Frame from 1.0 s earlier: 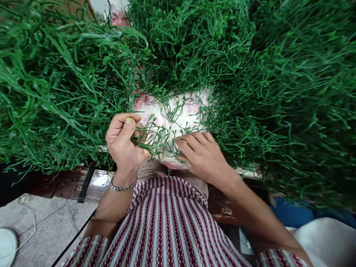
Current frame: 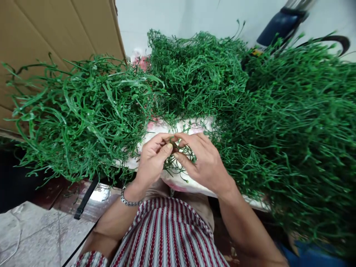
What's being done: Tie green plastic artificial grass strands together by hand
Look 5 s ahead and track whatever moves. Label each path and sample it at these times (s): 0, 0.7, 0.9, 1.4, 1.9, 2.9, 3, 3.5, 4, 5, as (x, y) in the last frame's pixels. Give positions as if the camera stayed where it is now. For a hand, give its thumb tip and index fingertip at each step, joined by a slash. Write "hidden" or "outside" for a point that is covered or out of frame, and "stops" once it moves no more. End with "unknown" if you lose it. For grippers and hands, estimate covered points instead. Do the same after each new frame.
small bunch of green plastic grass strands: (178, 154) (181, 161) (182, 164) (182, 171) (178, 179) (169, 180) (171, 180) (169, 172) (169, 171) (172, 167)
left hand: (174, 144)/(176, 138) (176, 161)/(177, 160) (178, 162)/(176, 162) (177, 168)/(179, 171) (179, 179)/(170, 185) (169, 175)/(169, 181) (170, 167)/(170, 174) (170, 163)/(171, 164) (171, 160)/(173, 161) (171, 156)/(171, 160)
right hand: (176, 153)/(172, 137) (184, 162)/(186, 160) (183, 165)/(184, 164) (180, 171)/(176, 162) (179, 181)/(184, 186) (189, 184)/(186, 190) (195, 174)/(187, 178) (167, 175)/(168, 167) (171, 167)/(177, 173) (168, 166)/(170, 165)

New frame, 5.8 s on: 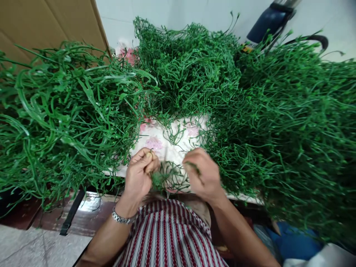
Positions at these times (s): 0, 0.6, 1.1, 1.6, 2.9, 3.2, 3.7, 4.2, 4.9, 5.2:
small bunch of green plastic grass strands: (166, 177) (160, 174) (164, 178) (165, 182) (179, 175) (179, 178) (173, 179) (177, 186) (176, 205) (176, 204)
left hand: (153, 152)/(154, 161) (153, 157)/(153, 164) (155, 159)/(155, 166) (156, 156)/(156, 160) (174, 173)/(175, 174) (173, 176)/(177, 179) (168, 176)/(172, 181) (172, 185)/(170, 194) (179, 198)/(174, 204) (177, 199)/(176, 204)
right hand: (188, 161)/(183, 164) (175, 143)/(173, 141) (229, 144)/(226, 131) (259, 158)/(249, 143) (175, 182)/(173, 161) (173, 180)/(169, 169) (175, 179)/(177, 182) (176, 189)/(185, 190) (183, 192)/(185, 198) (182, 194)/(184, 200)

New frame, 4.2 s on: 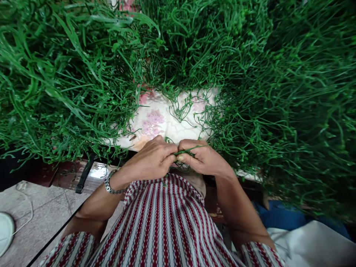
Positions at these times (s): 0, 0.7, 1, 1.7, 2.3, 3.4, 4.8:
small bunch of green plastic grass strands: (178, 156) (175, 171) (175, 170) (172, 165) (170, 169) (167, 159) (142, 156)
left hand: (173, 155)/(170, 163) (179, 164)/(174, 171) (177, 164)/(175, 171) (169, 156)/(169, 164) (168, 160)/(160, 170) (176, 151)/(171, 160) (149, 138)/(149, 143)
right hand: (177, 157)/(186, 160) (183, 160)/(184, 167) (182, 161)/(183, 168) (180, 161)/(173, 162) (176, 164)/(182, 169) (178, 154)/(173, 148) (154, 162)/(152, 162)

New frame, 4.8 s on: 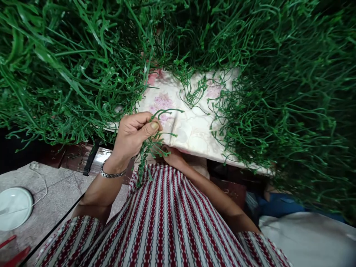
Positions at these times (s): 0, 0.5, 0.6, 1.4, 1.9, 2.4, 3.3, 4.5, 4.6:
small bunch of green plastic grass strands: (151, 142) (148, 143) (148, 140) (185, 145) (196, 145) (192, 141) (192, 146) (195, 168) (197, 174)
left hand: (160, 123)/(159, 128) (160, 121)/(158, 128) (158, 119)/(157, 126) (196, 131)/(196, 131) (214, 133)/(212, 131) (205, 132)/(201, 126) (195, 147)/(188, 141) (198, 168)/(189, 176) (198, 175)/(189, 181)
right hand: (159, 151)/(158, 150) (161, 170)/(167, 174) (166, 174)/(173, 178) (319, 133)/(337, 119) (296, 152)/(311, 133) (201, 144)/(201, 131) (194, 150)/(190, 144) (195, 168)/(201, 173) (201, 175)/(203, 178)

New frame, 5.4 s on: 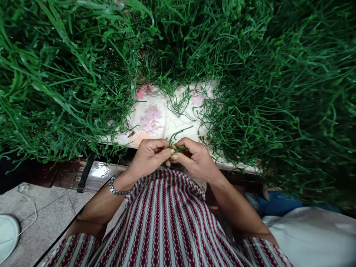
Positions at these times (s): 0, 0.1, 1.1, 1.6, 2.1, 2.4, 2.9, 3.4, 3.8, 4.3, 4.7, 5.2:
small bunch of green plastic grass strands: (173, 148) (174, 149) (174, 156) (177, 164) (172, 161) (170, 161) (168, 159) (169, 150) (173, 149) (167, 154) (154, 150) (163, 142)
left hand: (176, 151)/(172, 157) (175, 153)/(171, 159) (179, 155)/(170, 161) (177, 160)/(164, 167) (173, 158)/(169, 164) (174, 162)/(168, 172) (172, 152)/(164, 164) (173, 145)/(171, 154) (173, 148)/(174, 156) (167, 145)/(166, 157) (157, 126)/(160, 135) (160, 115)/(165, 125)
right hand: (171, 155)/(175, 153) (173, 155)/(177, 156) (173, 161)/(178, 162) (176, 165)/(187, 170) (172, 165)/(180, 171) (172, 167)/(178, 171) (181, 149)/(175, 156) (174, 150)/(170, 146) (173, 151)/(172, 150) (175, 159)/(174, 166) (196, 145)/(191, 148) (167, 144)/(172, 152)

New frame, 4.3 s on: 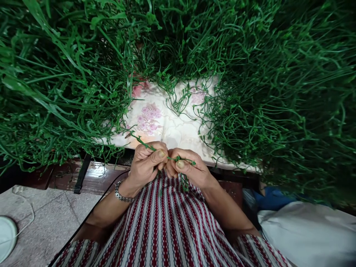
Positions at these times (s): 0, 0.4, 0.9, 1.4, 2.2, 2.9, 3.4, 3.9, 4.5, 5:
small bunch of green plastic grass strands: (167, 158) (152, 155) (162, 145) (169, 140) (170, 142) (168, 140) (173, 144) (174, 145) (176, 148) (178, 174)
left hand: (167, 149)/(166, 162) (156, 128)/(158, 138) (159, 116)/(165, 127) (167, 131)/(162, 113) (168, 143)/(171, 144) (163, 139)/(166, 141) (167, 142)/(171, 145) (166, 145)/(162, 153) (169, 149)/(171, 155) (176, 181)/(170, 190)
right hand: (176, 164)/(174, 170) (198, 148)/(192, 151) (166, 147)/(171, 154) (174, 135)/(177, 141) (174, 144)/(172, 139) (173, 142)/(168, 136) (176, 144)/(174, 146) (176, 146)/(178, 150) (172, 152)/(177, 151) (182, 179)/(188, 184)

